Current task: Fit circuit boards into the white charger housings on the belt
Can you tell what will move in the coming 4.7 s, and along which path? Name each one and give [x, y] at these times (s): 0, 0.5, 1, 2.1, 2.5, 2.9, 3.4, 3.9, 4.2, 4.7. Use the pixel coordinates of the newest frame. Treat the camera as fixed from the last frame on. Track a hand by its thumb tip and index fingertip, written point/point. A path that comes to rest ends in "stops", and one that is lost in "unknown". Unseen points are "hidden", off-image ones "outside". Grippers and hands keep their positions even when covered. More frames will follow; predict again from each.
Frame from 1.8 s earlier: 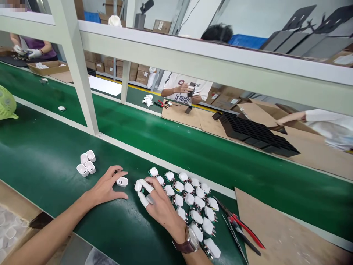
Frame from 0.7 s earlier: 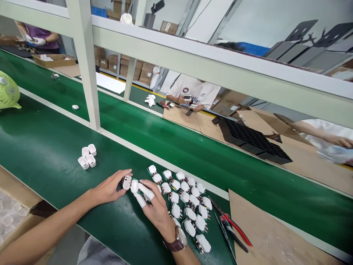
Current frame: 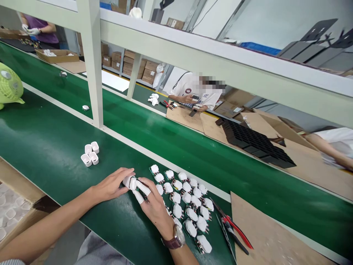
white charger housing: [127, 180] [127, 180] [127, 180] [129, 188] [130, 186] [130, 188] [132, 188] [136, 188] [139, 186] [147, 183]
left hand: [127, 186]/[134, 170] [128, 185]/[134, 168] [129, 186]/[134, 168] [128, 194]/[134, 174] [125, 193]/[133, 173] [124, 194]/[134, 174] [124, 193]/[134, 174] [127, 194]/[131, 193] [130, 192]/[131, 195] [132, 177]/[132, 178]
right hand: [138, 192]/[136, 181] [138, 190]/[136, 176] [139, 190]/[136, 177] [132, 193]/[131, 188] [131, 194]/[127, 189] [134, 194]/[126, 190] [133, 194]/[127, 187] [141, 196]/[142, 181] [151, 199]/[150, 187] [150, 204]/[148, 192]

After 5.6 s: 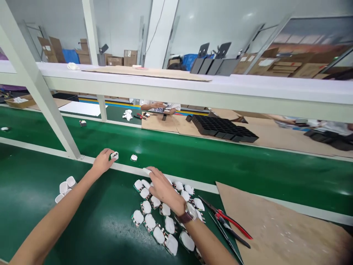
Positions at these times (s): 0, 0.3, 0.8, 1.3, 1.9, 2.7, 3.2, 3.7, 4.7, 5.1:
white charger housing: [114, 155] [192, 189] stops
white charger housing: [60, 199] [60, 199] [64, 213] [103, 220] [100, 229] [99, 231] [99, 230] [99, 227] [118, 153] [111, 172]
circuit board with white cap: [134, 158] [136, 160] [115, 221] [107, 223] [103, 226] [101, 229] [101, 230] hidden hidden hidden
circuit board with white cap: [138, 185] [138, 185] [138, 185] [138, 185] [138, 185] [138, 185] [138, 185] [138, 185] [138, 185] [129, 194]
left hand: [114, 157]/[113, 154] [74, 181]/[72, 176] [72, 218]/[70, 218] [105, 230]/[104, 205] [109, 235]/[111, 220] [110, 234]/[110, 214] [111, 236]/[113, 216] [102, 233]/[99, 226] [117, 157]/[119, 156] [80, 168]/[79, 163]
right hand: [150, 182]/[143, 175] [136, 161]/[137, 159] [126, 229]/[119, 231] [118, 227]/[110, 218] [115, 230]/[108, 218] [115, 235]/[106, 232] [112, 236]/[105, 230] [116, 232]/[107, 231] [145, 192]/[138, 186] [131, 194]/[125, 189]

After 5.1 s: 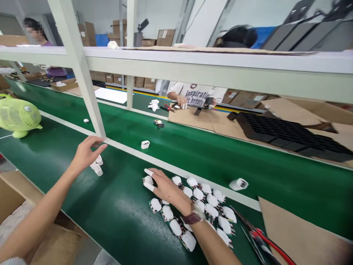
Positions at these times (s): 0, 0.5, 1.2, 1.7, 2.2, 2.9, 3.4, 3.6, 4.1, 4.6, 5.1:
white charger housing: [98, 170] [123, 181] [128, 189] [125, 192] [124, 193] [121, 191] [121, 197] [131, 192] [158, 141] [182, 163] [182, 163]
circuit board with white cap: [148, 181] [144, 179] [138, 188] [134, 195] [132, 194] hidden hidden hidden hidden hidden hidden
circuit board with white cap: [86, 121] [86, 121] [86, 121] [86, 121] [86, 121] [86, 121] [86, 121] [86, 121] [86, 121] [142, 149] [136, 197]
left hand: [108, 147]/[107, 143] [121, 185]/[122, 186] [134, 198]/[135, 178] [138, 199]/[134, 187] [138, 196]/[135, 187] [133, 199]/[134, 186] [128, 200]/[129, 193] [130, 195]/[133, 192] [154, 146]/[154, 145] [143, 153]/[143, 148] [98, 168]/[94, 162]
right hand: [151, 182]/[146, 176] [152, 185]/[145, 183] [145, 193]/[140, 184] [141, 201]/[134, 190] [140, 202]/[132, 195] [130, 202]/[128, 196] [139, 198]/[135, 185] [152, 205]/[148, 193] [186, 228]/[177, 216] [182, 211]/[172, 197] [129, 192]/[139, 190]

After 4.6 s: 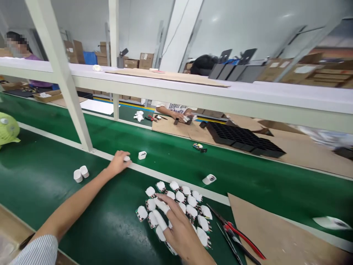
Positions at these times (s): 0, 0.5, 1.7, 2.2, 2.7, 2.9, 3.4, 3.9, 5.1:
white charger housing: [78, 176] [77, 178] [120, 198] [118, 201] [115, 200] [114, 200] [114, 199] [111, 202] [109, 198]
circuit board with white cap: [127, 158] [121, 205] [127, 200] [120, 199] [115, 197] [114, 197] [112, 194] [113, 200] hidden
left hand: [130, 162]/[129, 157] [84, 180]/[79, 175] [118, 206]/[123, 191] [119, 207]/[125, 194] [120, 209]/[126, 195] [120, 208]/[126, 196] [120, 211]/[126, 198] [118, 211]/[124, 198] [115, 205]/[118, 204]
right hand: [165, 216]/[155, 203] [116, 204]/[126, 201] [137, 208]/[132, 199] [134, 210]/[127, 198] [132, 209]/[124, 198] [131, 209]/[124, 201] [129, 209]/[122, 205] [125, 212]/[117, 201] [126, 205]/[123, 192]

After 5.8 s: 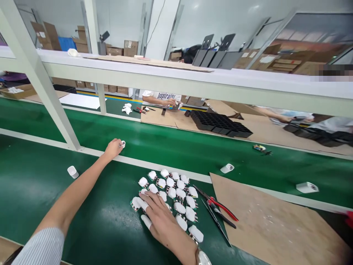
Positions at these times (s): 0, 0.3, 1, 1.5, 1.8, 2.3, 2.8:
white charger housing: [122, 144] [134, 155] stops
white charger housing: [73, 172] [73, 172] [110, 191] [113, 194] [119, 199] stops
circuit board with white cap: [136, 203] [131, 202] [138, 203] [128, 202] [127, 200] [123, 201] [123, 200]
left hand: [122, 148]/[123, 147] [114, 157]/[113, 148] [115, 206]/[116, 178] [116, 204]/[119, 182] [123, 205]/[126, 192] stops
right hand: [152, 217]/[140, 208] [140, 207]/[131, 202] [143, 206]/[136, 197] [134, 204]/[129, 194] [132, 205]/[128, 195] [130, 206]/[123, 197] [131, 207]/[124, 203]

